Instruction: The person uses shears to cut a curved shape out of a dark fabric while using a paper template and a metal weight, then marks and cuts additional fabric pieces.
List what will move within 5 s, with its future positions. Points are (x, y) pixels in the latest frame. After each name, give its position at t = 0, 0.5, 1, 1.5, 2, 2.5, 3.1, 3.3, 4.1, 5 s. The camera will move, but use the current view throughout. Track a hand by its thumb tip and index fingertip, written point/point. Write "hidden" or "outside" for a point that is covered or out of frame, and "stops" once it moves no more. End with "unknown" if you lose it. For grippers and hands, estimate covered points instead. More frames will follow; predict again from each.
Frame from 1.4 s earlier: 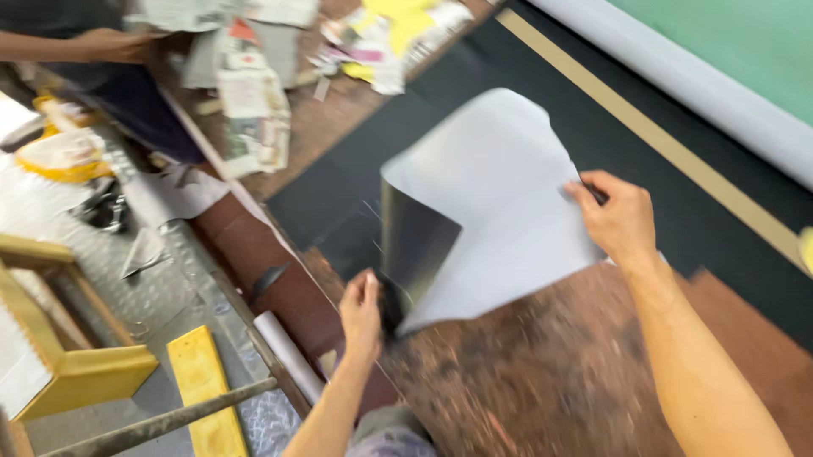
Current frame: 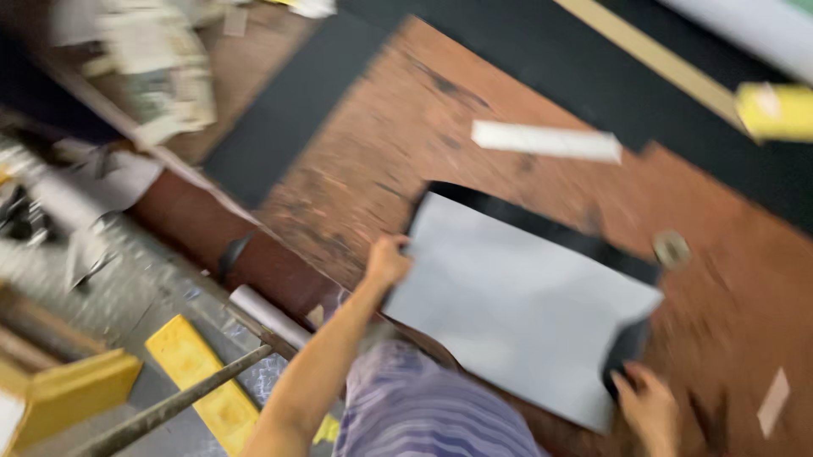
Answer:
light grey curved template sheet: (518, 305) (508, 299) (504, 274) (507, 270) (509, 273) (515, 261) stops
dark fabric rectangle with chalk marks: (546, 228) (657, 315) stops
round metal weight: (671, 248) (671, 248) (671, 248) (671, 248) (671, 248) (671, 248) (671, 248) (671, 248) (671, 248) (682, 265)
left hand: (411, 257)/(409, 240) (415, 238)/(404, 233) (406, 224)/(396, 221) (412, 222)/(407, 204) (406, 215)/(403, 202) (411, 214)/(408, 201) (408, 215)/(406, 206) (408, 215)/(406, 204) (410, 213)/(407, 204) (415, 213)/(413, 203)
right hand: (616, 374)/(629, 364) (568, 356)/(615, 356) (589, 322)/(593, 326) (589, 315)/(593, 325) (591, 315)/(598, 320) (592, 310)/(598, 317) (592, 313)/(597, 317) (593, 312)/(599, 316) (592, 313)/(597, 319) (678, 264)/(697, 262)

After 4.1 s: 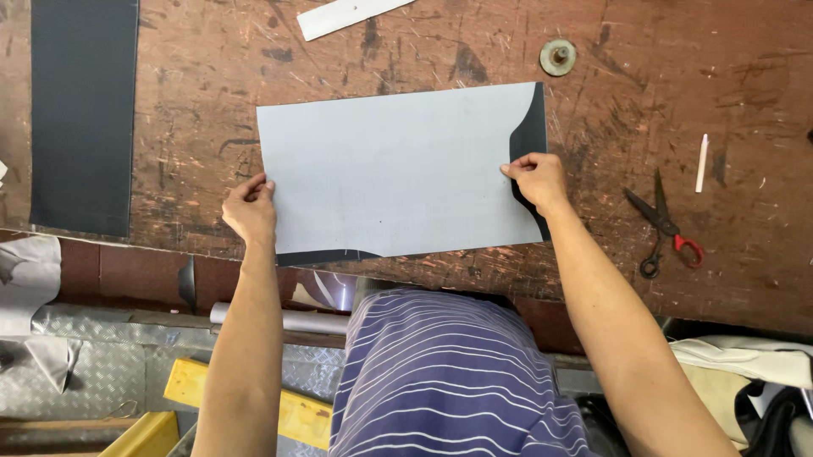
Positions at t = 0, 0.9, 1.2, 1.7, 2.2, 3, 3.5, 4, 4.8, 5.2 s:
light grey curved template sheet: (396, 173) (407, 170) (403, 171) (402, 174) (394, 157) (393, 155) (400, 161) (412, 182) stops
round metal weight: (558, 57) (572, 61) (564, 70) (446, 147) (452, 154) stops
shears with red and black handles: (664, 225) (664, 225) (664, 225) (664, 225) (664, 225) (664, 225) (664, 225) (664, 225) (526, 308) (441, 296)
left hand: (272, 183)/(262, 175) (274, 180)/(265, 172) (268, 181)/(261, 173) (270, 179)/(264, 172) (261, 176)/(256, 170) (255, 174)/(251, 167) (261, 179)/(256, 168) (496, 210)/(502, 187) (376, 240)/(364, 217) (375, 251)/(362, 223)
right hand: (504, 170)/(513, 172) (560, 66)/(578, 52) (572, 72)/(574, 57) (444, 160)/(448, 136) (501, 178)/(510, 173) (501, 175)/(509, 174) (517, 181)/(525, 171) (639, 263)/(677, 246) (521, 332)/(511, 312) (465, 329)/(461, 318)

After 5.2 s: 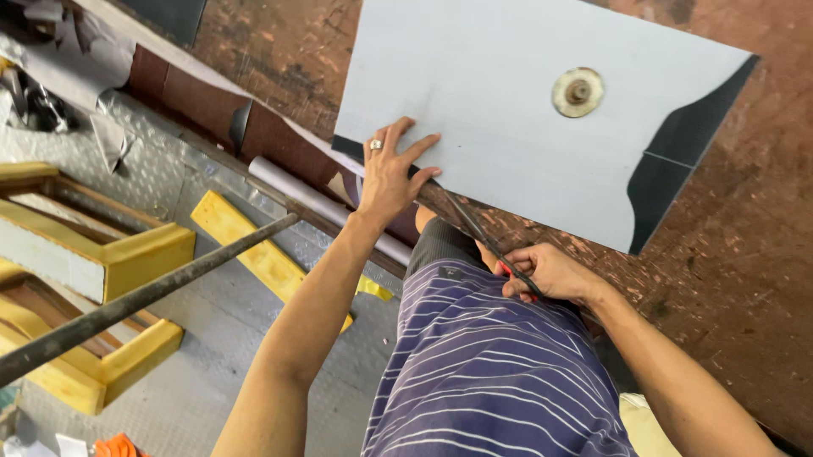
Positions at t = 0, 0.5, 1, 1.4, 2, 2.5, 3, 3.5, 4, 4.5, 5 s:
shears with red and black handles: (493, 249) (485, 246) (484, 241) (486, 240) (486, 241) (472, 232) (459, 221) (441, 205) (427, 200) (411, 194) (396, 191)
left hand: (437, 175)/(436, 137) (438, 177)/(437, 141) (438, 179)/(439, 143) (440, 180)/(439, 144) (417, 167)/(438, 150) (395, 156)/(432, 152) (398, 142)/(430, 143) (402, 139)/(429, 138) (410, 139)/(430, 141) stops
right hand: (501, 291)/(498, 278) (501, 294)/(495, 280) (489, 290)/(497, 268) (488, 290)/(498, 267) (489, 287)/(495, 266) (486, 282)/(491, 263) (475, 265)/(483, 249) (466, 249)/(472, 236) (447, 238)/(454, 222) (429, 233)/(438, 216) (415, 229)/(423, 214)

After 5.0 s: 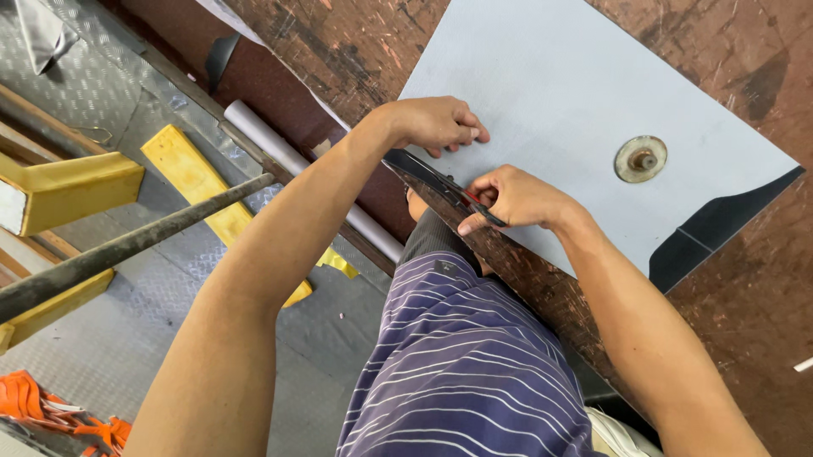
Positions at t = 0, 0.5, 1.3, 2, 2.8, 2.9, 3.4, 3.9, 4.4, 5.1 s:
shears with red and black handles: (460, 194) (451, 189) (613, 327) (611, 314) (616, 308) (618, 308) (618, 307) (619, 310) (628, 309) (637, 306)
left hand: (476, 137)/(484, 140) (476, 137)/(483, 139) (605, 213)/(619, 201) (649, 230)/(679, 199) (651, 244)/(678, 195) (650, 246)/(677, 195) (649, 247)/(677, 196) (648, 248)/(678, 196) (653, 248)/(680, 195) (653, 241)/(681, 201)
right hand: (463, 235)/(468, 216) (454, 232)/(461, 213) (598, 365)/(591, 347) (588, 348)/(589, 330) (590, 342)/(593, 324) (593, 342)/(594, 324) (592, 342)/(594, 325) (591, 342)/(597, 324) (601, 341)/(606, 326) (613, 341)/(616, 326)

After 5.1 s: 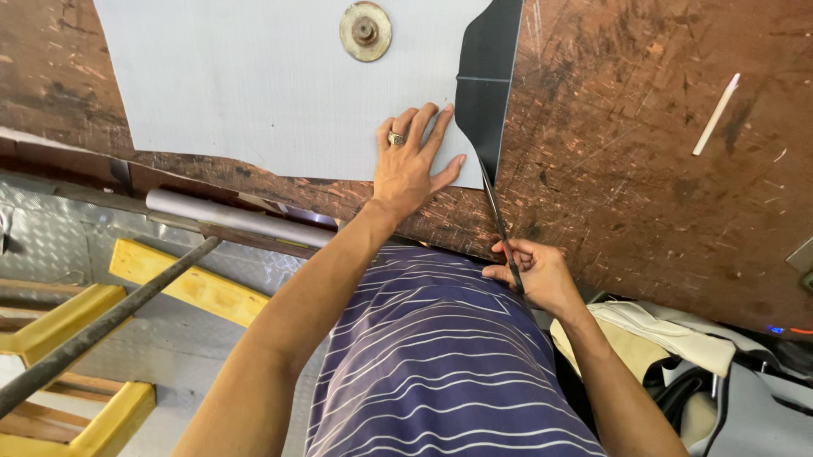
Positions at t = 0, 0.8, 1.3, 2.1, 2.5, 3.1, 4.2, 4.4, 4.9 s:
shears with red and black handles: (500, 226) (502, 220) (503, 208) (499, 207) (481, 219) (457, 235) (449, 232) stops
left hand: (460, 159)/(448, 110) (438, 142)/(448, 109) (440, 141)/(446, 110) (441, 140)/(448, 112) (437, 138)/(448, 118) (433, 141)/(443, 112) stops
right hand: (485, 273)/(494, 255) (492, 270)/(498, 250) (499, 259)/(505, 238) (490, 250)/(495, 231) (466, 258)/(470, 240) (433, 254)/(443, 234) (423, 237)/(431, 221) (422, 236)/(433, 221) (421, 227)/(433, 226)

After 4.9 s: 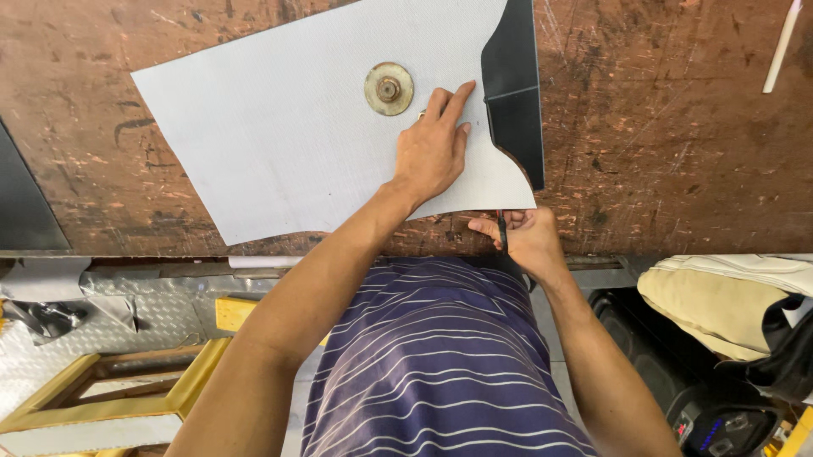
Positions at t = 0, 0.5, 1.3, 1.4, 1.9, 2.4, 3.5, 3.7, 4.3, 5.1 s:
shears with red and black handles: (500, 226) (500, 232) (497, 213) (497, 213) (482, 164) (464, 150) (447, 128) (449, 123) (457, 119) (468, 110)
left hand: (463, 130)/(470, 84) (459, 128)/(467, 83) (455, 80)/(472, 64) (457, 82)/(473, 62) (459, 74)/(476, 52) (455, 78)/(473, 46) (449, 80)/(476, 35) (444, 85)/(478, 27) (438, 87)/(478, 11) (435, 91)/(474, 4)
right hand: (471, 222)/(484, 218) (469, 221)/(482, 218) (468, 207)/(485, 202) (467, 207)/(485, 203) (453, 193)/(467, 182) (430, 181)/(441, 177) (406, 157)/(418, 157) (409, 153)/(421, 152) (418, 150)/(430, 149) (437, 149)/(445, 142)

